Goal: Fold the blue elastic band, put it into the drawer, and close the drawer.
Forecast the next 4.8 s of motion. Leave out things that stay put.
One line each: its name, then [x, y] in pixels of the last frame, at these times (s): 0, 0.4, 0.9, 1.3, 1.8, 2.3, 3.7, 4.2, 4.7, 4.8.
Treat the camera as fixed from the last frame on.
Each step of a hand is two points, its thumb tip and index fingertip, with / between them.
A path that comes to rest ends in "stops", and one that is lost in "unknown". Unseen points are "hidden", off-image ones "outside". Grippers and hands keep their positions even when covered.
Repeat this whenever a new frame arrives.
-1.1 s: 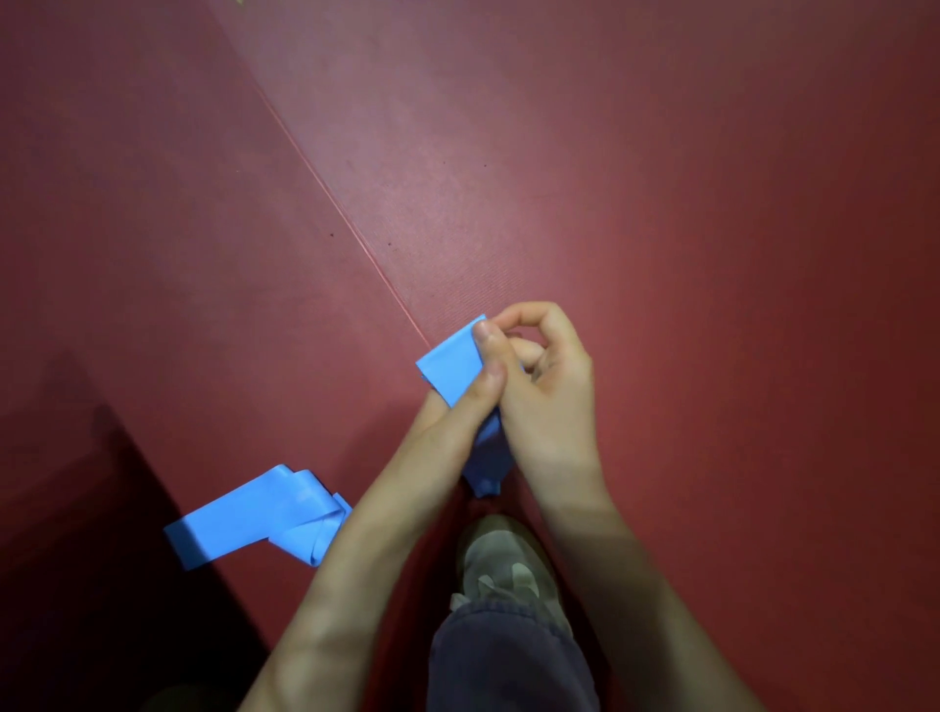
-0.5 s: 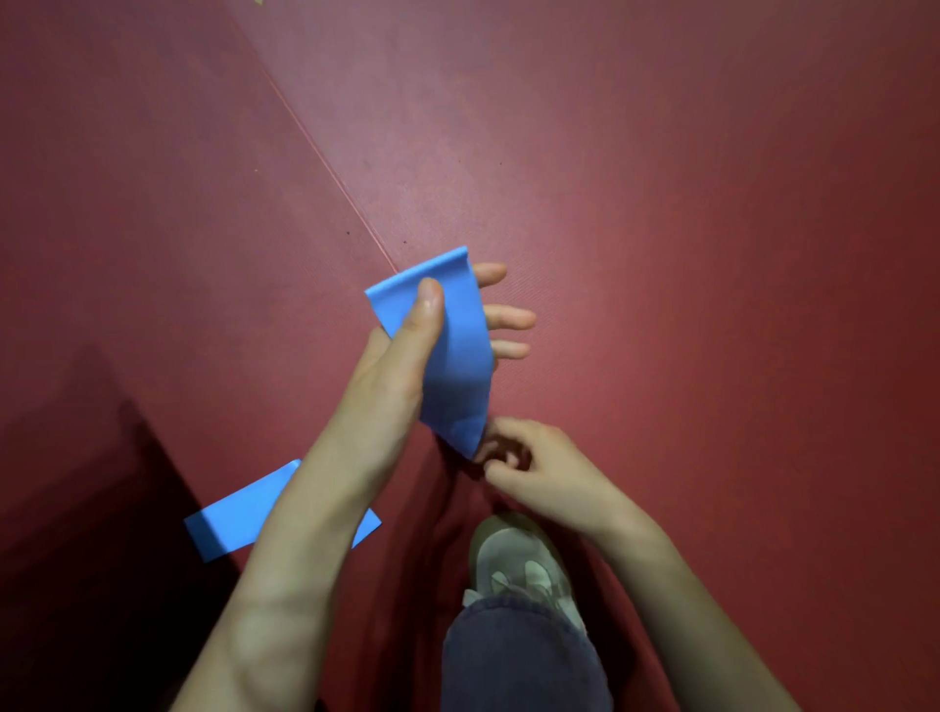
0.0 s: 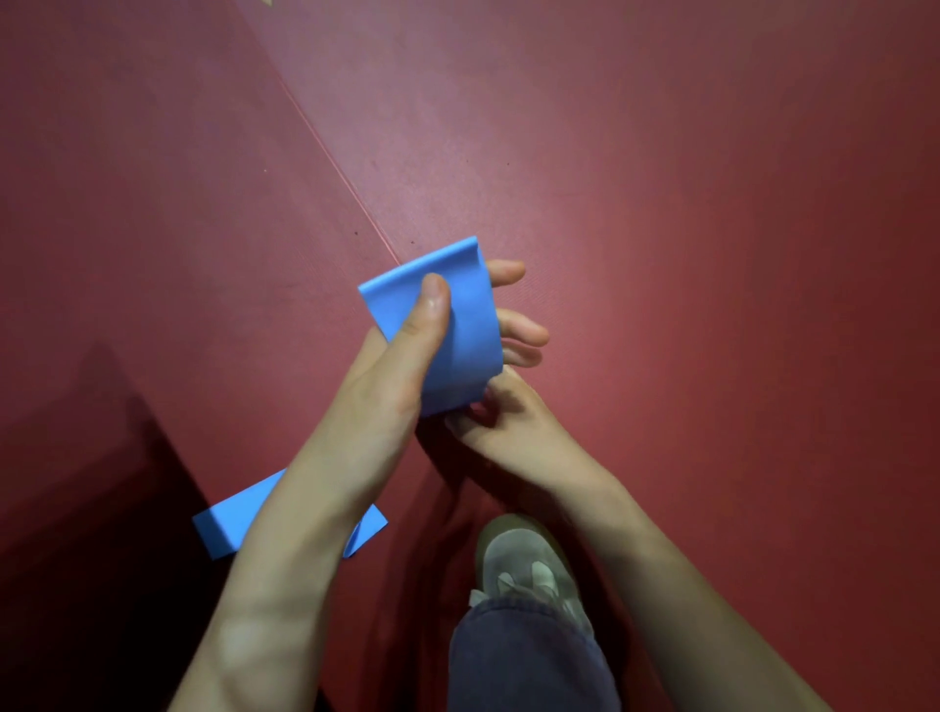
blue elastic band: [455, 345] [402, 367] [299, 408] [293, 392] [305, 425] [351, 426] [364, 403] [360, 417] [369, 423] [361, 419]
blue elastic band: [250, 511] [250, 511] [250, 511] [250, 511] [250, 511] [328, 529] [149, 638] [291, 461] [272, 471] [265, 466]
left hand: [439, 278]/[526, 281] [326, 256]/[419, 245] [154, 323]/[247, 299] [238, 334]/[311, 309] [244, 371]/[315, 339] [306, 363]/[362, 351] [327, 358]/[404, 348] [383, 390]/[451, 373] [409, 360]/[449, 433] [406, 367]/[445, 395]
right hand: [444, 411]/[430, 375] [440, 458]/[432, 435] [401, 492]/[399, 471] [409, 502]/[425, 492] [387, 527]/[382, 516] [458, 413]/[449, 418] [416, 493]/[404, 480] [351, 393]/[341, 324] [375, 375]/[343, 261] [352, 378]/[368, 246]

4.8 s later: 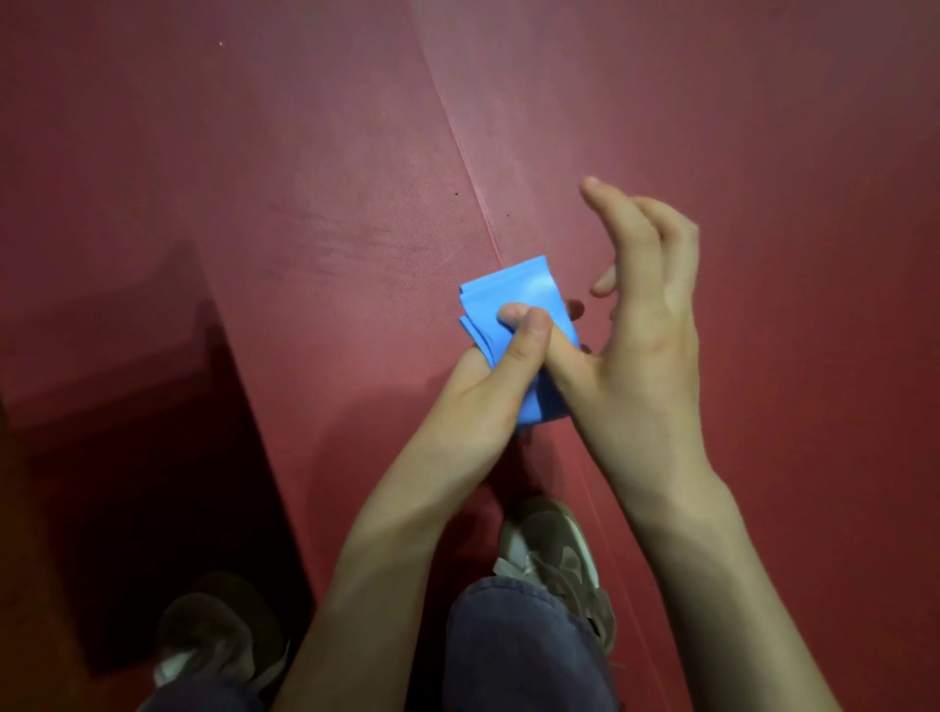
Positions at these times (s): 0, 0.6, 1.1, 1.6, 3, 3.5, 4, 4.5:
right hand: [509, 308]/[569, 182] [699, 572]/[609, 364] unknown

